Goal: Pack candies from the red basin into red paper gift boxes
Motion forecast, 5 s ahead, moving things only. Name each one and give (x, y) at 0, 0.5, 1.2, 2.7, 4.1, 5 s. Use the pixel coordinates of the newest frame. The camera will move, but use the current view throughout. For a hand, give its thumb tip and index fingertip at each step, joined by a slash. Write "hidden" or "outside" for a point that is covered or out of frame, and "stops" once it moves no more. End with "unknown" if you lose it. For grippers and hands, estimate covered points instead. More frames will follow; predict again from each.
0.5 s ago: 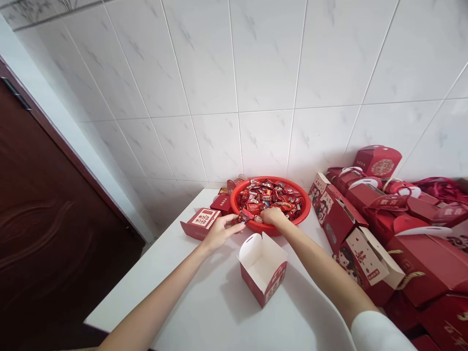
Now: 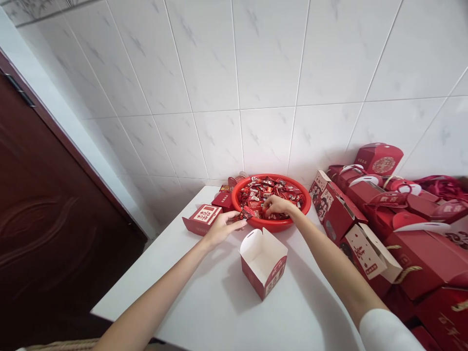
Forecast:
handful of wrapped candies: (244, 214) (255, 194) (257, 195) (262, 195) (255, 190) (256, 189)
left hand: (249, 222)/(249, 218) (264, 197)/(261, 194) (268, 200)/(265, 193) (267, 199)/(266, 191) (262, 194)/(250, 178) (262, 194)/(254, 180)
right hand: (267, 216)/(264, 214) (272, 195)/(274, 189) (273, 192)/(278, 185) (280, 183)/(280, 184) (271, 209)/(263, 201) (273, 215)/(271, 198)

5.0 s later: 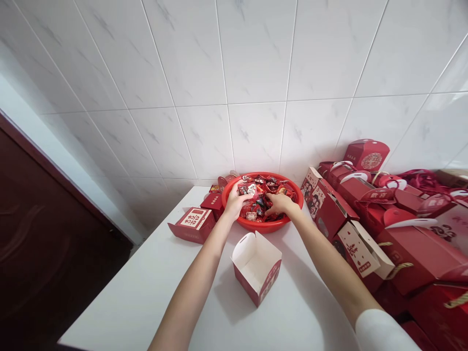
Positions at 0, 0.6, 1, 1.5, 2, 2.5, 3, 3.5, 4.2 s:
left hand: (254, 195)/(245, 180) (254, 195)/(246, 181) (254, 196)/(247, 181) (257, 196)/(260, 192) (258, 196)/(256, 189) (256, 195)/(254, 189) (257, 196)/(255, 190) (250, 193)/(249, 185) (249, 192)/(247, 187)
right hand: (265, 216)/(264, 198) (264, 193)/(271, 195) (270, 184)/(277, 189) (265, 192)/(270, 197) (269, 185)/(268, 188) (275, 206)/(272, 195) (265, 204)/(267, 203) (274, 185)/(276, 191) (270, 184)/(267, 181)

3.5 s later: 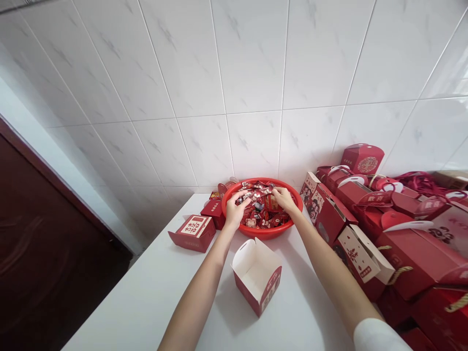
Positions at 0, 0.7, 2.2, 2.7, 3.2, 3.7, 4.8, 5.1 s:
red gift box with rounded flaps: (257, 276) (257, 276) (257, 276) (257, 276) (257, 276) (257, 276) (265, 280) (269, 270)
handful of wrapped candies: (243, 199) (243, 198) (241, 198) (241, 198) (242, 199) (243, 216) (264, 283) (264, 283)
left hand: (250, 199)/(249, 192) (249, 198)/(247, 193) (246, 198)/(245, 192) (247, 198)/(245, 192) (249, 198)/(246, 192) (247, 217)/(248, 203) (256, 275)/(271, 245) (252, 270)/(264, 243)
right hand: (273, 191)/(275, 196) (269, 189)/(266, 187) (268, 204)/(268, 198) (279, 224)/(268, 217) (272, 193)/(274, 201) (265, 226)/(273, 234) (285, 262)/(276, 258) (281, 264)/(275, 258)

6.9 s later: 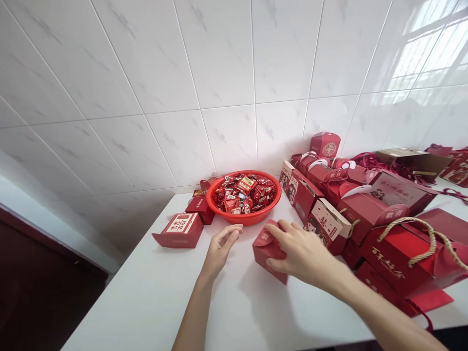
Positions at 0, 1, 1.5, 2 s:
red gift box with rounded flaps: (272, 252) (341, 152) (341, 153) (343, 148)
left hand: (239, 229)/(243, 229) (243, 235)/(242, 238) (245, 238)/(244, 240) (247, 239)/(247, 241)
right hand: (271, 259)/(267, 236) (323, 146)/(335, 145) (328, 146)/(335, 141) (298, 124)/(302, 118)

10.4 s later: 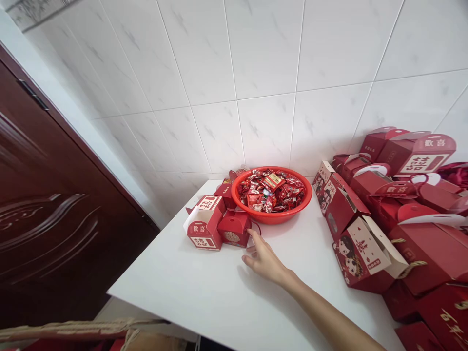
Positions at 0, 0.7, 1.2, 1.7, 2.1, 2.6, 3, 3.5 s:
red gift box with cord handle and white interior: hidden hidden (255, 246) (269, 243) stops
dark red gift box with gold emblem and cord handle: (234, 228) (225, 223) (224, 218) stops
right hand: (244, 259)/(244, 230) (236, 239)/(234, 224) (255, 231)/(250, 211) (291, 234)/(269, 216) (287, 194)/(284, 192) (276, 200)/(274, 194) (274, 201)/(271, 195) (279, 180)/(283, 183)

